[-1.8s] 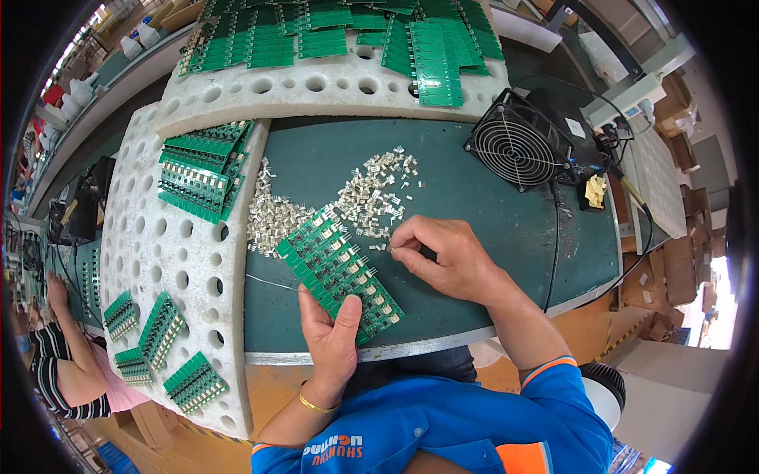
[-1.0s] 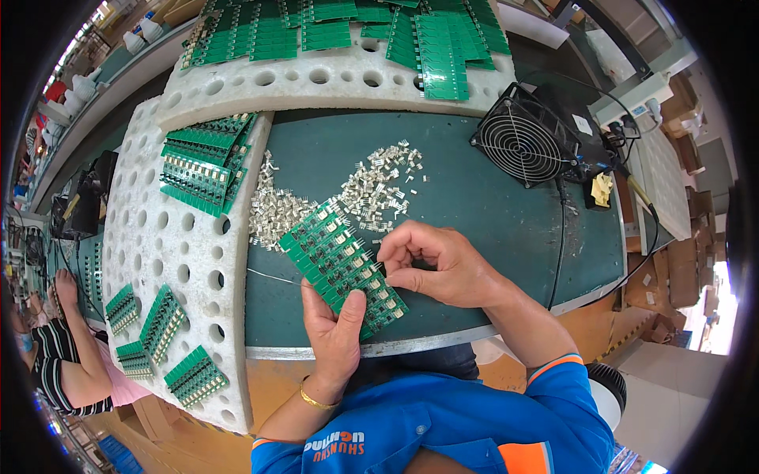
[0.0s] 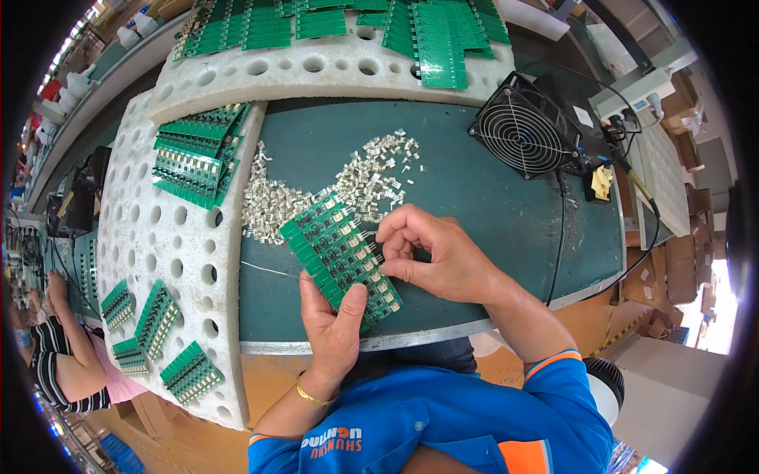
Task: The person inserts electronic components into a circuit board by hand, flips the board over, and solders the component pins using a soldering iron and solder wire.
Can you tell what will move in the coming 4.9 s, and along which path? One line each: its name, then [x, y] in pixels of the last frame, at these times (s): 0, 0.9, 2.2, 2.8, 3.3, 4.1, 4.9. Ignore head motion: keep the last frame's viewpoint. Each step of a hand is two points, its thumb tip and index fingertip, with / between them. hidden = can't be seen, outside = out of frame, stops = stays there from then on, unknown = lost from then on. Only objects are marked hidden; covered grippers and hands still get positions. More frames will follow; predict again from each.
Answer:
left hand: [359, 284]/[329, 248] [346, 285]/[320, 249] [340, 281]/[316, 248] [352, 282]/[328, 251] unknown
right hand: [385, 270]/[385, 241] [375, 277]/[387, 276] [388, 282]/[393, 280] [391, 283]/[397, 279] unknown

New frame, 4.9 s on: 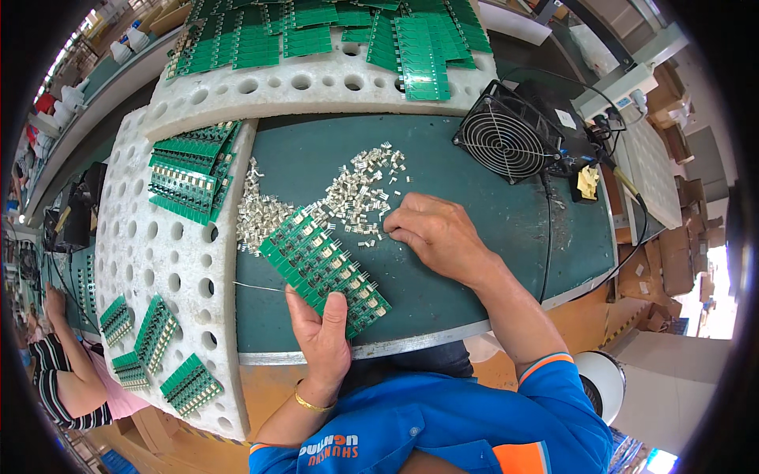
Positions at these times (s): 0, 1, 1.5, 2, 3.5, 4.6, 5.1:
small white connector: [384, 230] [382, 297] [376, 290] [375, 288] hidden hidden hidden
right hand: [399, 234]/[399, 228] [386, 289]/[385, 287] [381, 293]/[381, 283] [377, 291]/[377, 268] [407, 198]/[401, 191] [415, 201]/[419, 196] [409, 203]/[412, 199]

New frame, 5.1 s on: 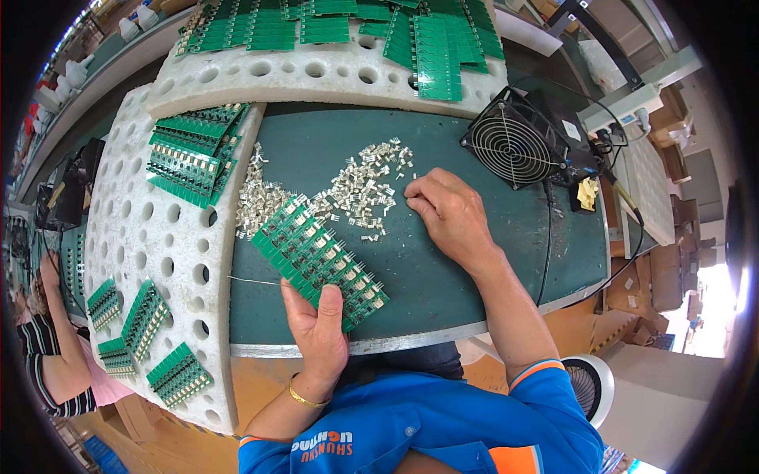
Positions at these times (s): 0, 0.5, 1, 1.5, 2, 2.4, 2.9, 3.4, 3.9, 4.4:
green circuit board panel: [319, 262] [318, 264] [309, 265] [305, 265] [304, 264] [304, 262] [301, 264] stops
thin solder wire: [255, 281] [254, 283] [250, 289] [248, 294] stops
small white connector: [406, 197] [407, 204] [383, 288] [380, 284] [377, 283] [376, 280] [375, 279] [371, 282] stops
left hand: [328, 283]/[300, 251] [325, 284]/[300, 252] [316, 282]/[293, 254] [313, 283]/[290, 257] [319, 282]/[296, 257] [318, 282]/[295, 256] [320, 281]/[297, 258] [312, 282]/[293, 259] stops
right hand: [413, 201]/[416, 197] [414, 205]/[420, 202] [386, 288]/[390, 280] [382, 283]/[381, 263] [380, 282]/[379, 260] [378, 276]/[378, 261] [377, 276]/[381, 272] [372, 281]/[392, 285] [373, 282]/[386, 289] [369, 283]/[385, 288]

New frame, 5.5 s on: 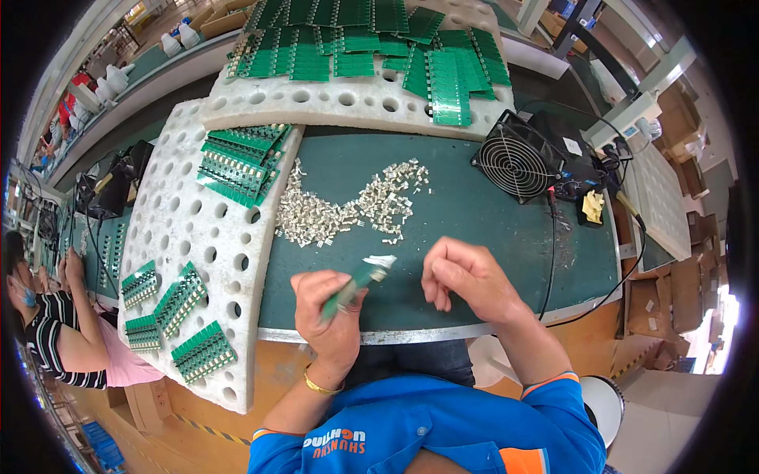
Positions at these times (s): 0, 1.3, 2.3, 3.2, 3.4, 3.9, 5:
green circuit board panel: [358, 284] [420, 291] [401, 285] [395, 287] [393, 288] [393, 288] [376, 297]
thin solder wire: hidden [297, 386] [298, 363] [310, 379] [308, 380] hidden [297, 363]
left hand: [361, 289]/[343, 277] [344, 321]/[335, 297] [368, 333]/[362, 317] [374, 344]/[366, 333] [373, 344]/[366, 334] [373, 344]/[364, 334] [367, 346]/[359, 343]
right hand: [435, 259]/[430, 278] [472, 270]/[454, 260] [435, 274]/[441, 232] [417, 293]/[435, 235] [416, 297]/[431, 236] [411, 308]/[427, 249] [404, 354]/[398, 344]

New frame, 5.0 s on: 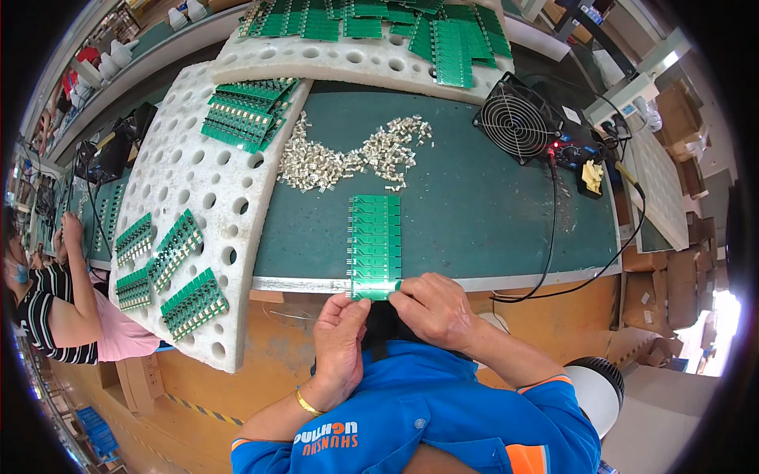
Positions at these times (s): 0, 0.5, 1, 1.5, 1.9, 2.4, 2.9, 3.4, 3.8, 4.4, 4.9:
thin solder wire: [292, 316] [305, 315] [313, 309] [310, 306] [311, 307] [309, 308] [309, 306] stops
left hand: [365, 299]/[357, 297] [377, 302]/[373, 296] [384, 308]/[381, 298] [378, 313]/[371, 300] [376, 312]/[378, 301] [373, 307]/[376, 301] [377, 306]/[379, 300] [381, 306]/[384, 299] [378, 303]/[378, 300] stops
right hand: [404, 309]/[399, 296] [413, 307]/[409, 295] [421, 303]/[417, 291] [420, 303]/[416, 290] [422, 303]/[417, 290] [424, 302]/[418, 289] [424, 301]/[419, 289] [427, 295]/[421, 287] stops

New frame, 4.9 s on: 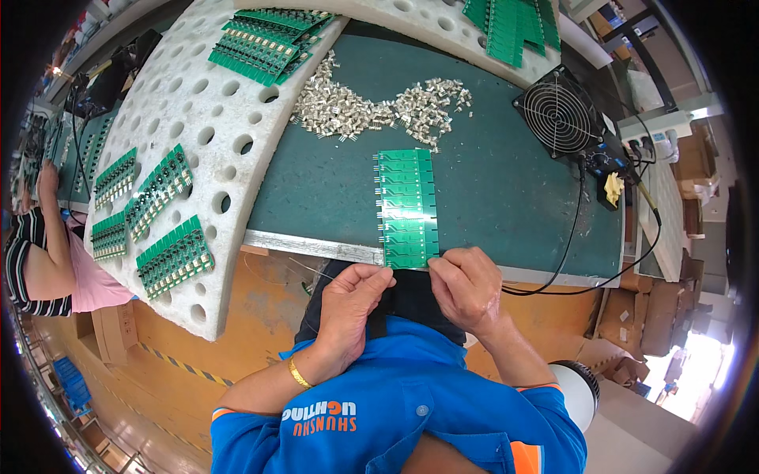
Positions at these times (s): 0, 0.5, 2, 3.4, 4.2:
thin solder wire: [313, 269] [333, 275] [341, 187] [357, 169] [362, 173]
soldering iron: [642, 188] [642, 188] [642, 188] [533, 220] [456, 203]
left hand: [386, 271]/[384, 273] [390, 286]/[395, 289] [322, 211]/[323, 215] [334, 189]/[330, 189] [347, 185]/[349, 182]
right hand: [438, 269]/[436, 261] [440, 280]/[442, 270] [640, 229]/[637, 227] [535, 237]/[537, 216] [440, 208]/[447, 191]

